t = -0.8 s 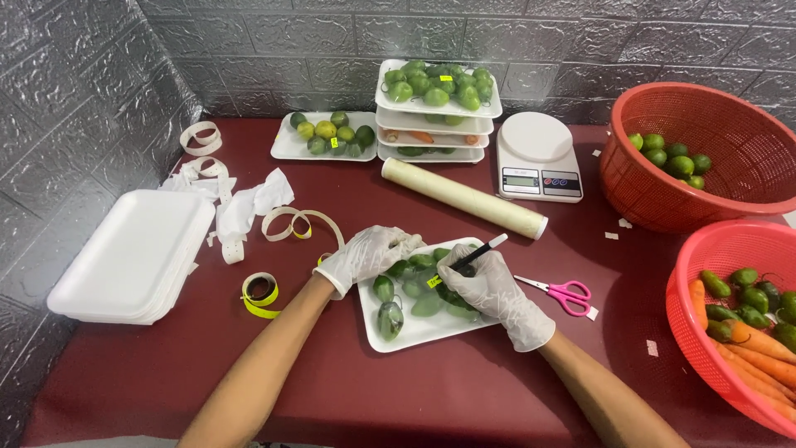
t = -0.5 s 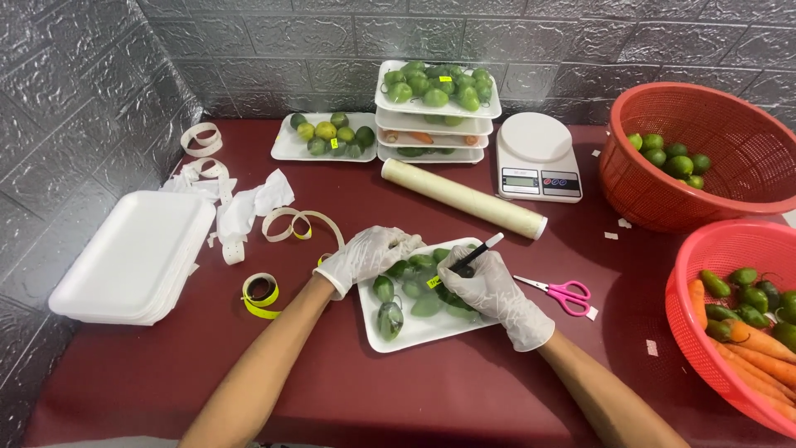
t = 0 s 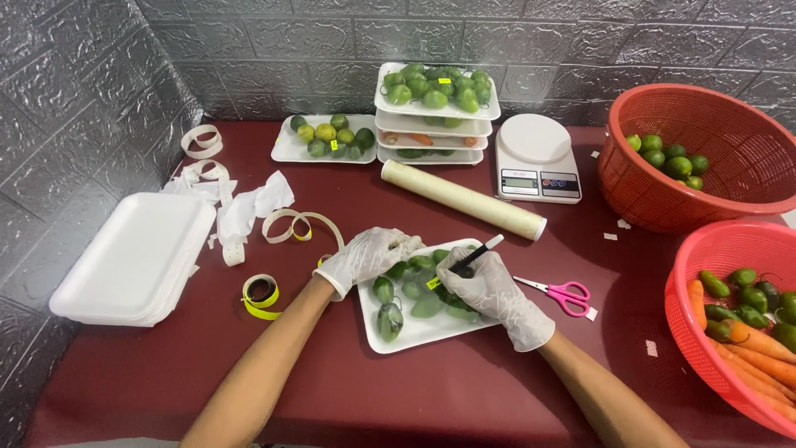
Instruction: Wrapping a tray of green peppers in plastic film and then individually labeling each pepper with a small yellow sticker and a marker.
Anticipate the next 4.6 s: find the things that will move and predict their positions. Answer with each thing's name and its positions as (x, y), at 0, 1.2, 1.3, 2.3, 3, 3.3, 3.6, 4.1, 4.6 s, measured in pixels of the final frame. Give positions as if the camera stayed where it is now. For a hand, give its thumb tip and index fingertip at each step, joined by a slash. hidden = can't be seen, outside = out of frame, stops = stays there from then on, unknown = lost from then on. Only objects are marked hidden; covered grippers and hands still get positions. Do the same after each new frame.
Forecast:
black marker with white ends: (471, 258) (498, 241) (496, 245) (467, 256) (475, 250) (495, 240) (493, 242) (489, 244) (487, 250)
left hand: (420, 242)/(418, 255) (415, 243)/(426, 222) (428, 249)/(433, 223) (407, 239)/(400, 243) (408, 237)/(404, 239) (427, 252)/(431, 238) (433, 257)/(436, 242) (439, 259)/(443, 247) (443, 264)/(451, 265)
right hand: (440, 273)/(440, 271) (458, 237)/(462, 228) (451, 243)/(459, 232) (436, 269)/(438, 271) (444, 261)/(446, 262) (455, 237)/(458, 229) (455, 236)/(459, 233) (450, 242)/(456, 238) (434, 260)/(442, 250)

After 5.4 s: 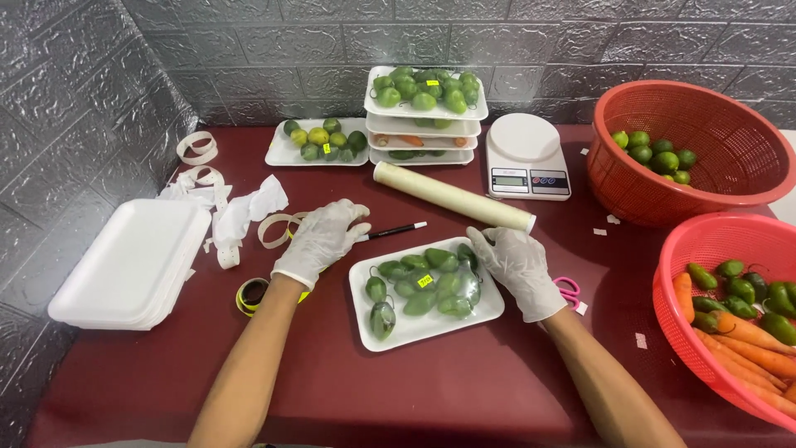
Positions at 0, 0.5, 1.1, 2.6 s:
wrapped white tray of green peppers: (425, 294) (426, 288) (428, 265) (301, 124)
left hand: (368, 227)/(365, 219) (379, 228)/(379, 235) (362, 207)/(371, 212) (234, 143)/(274, 124)
right hand: (464, 234)/(476, 238) (460, 229)/(459, 236) (479, 216)/(476, 217) (441, 247)/(427, 234)

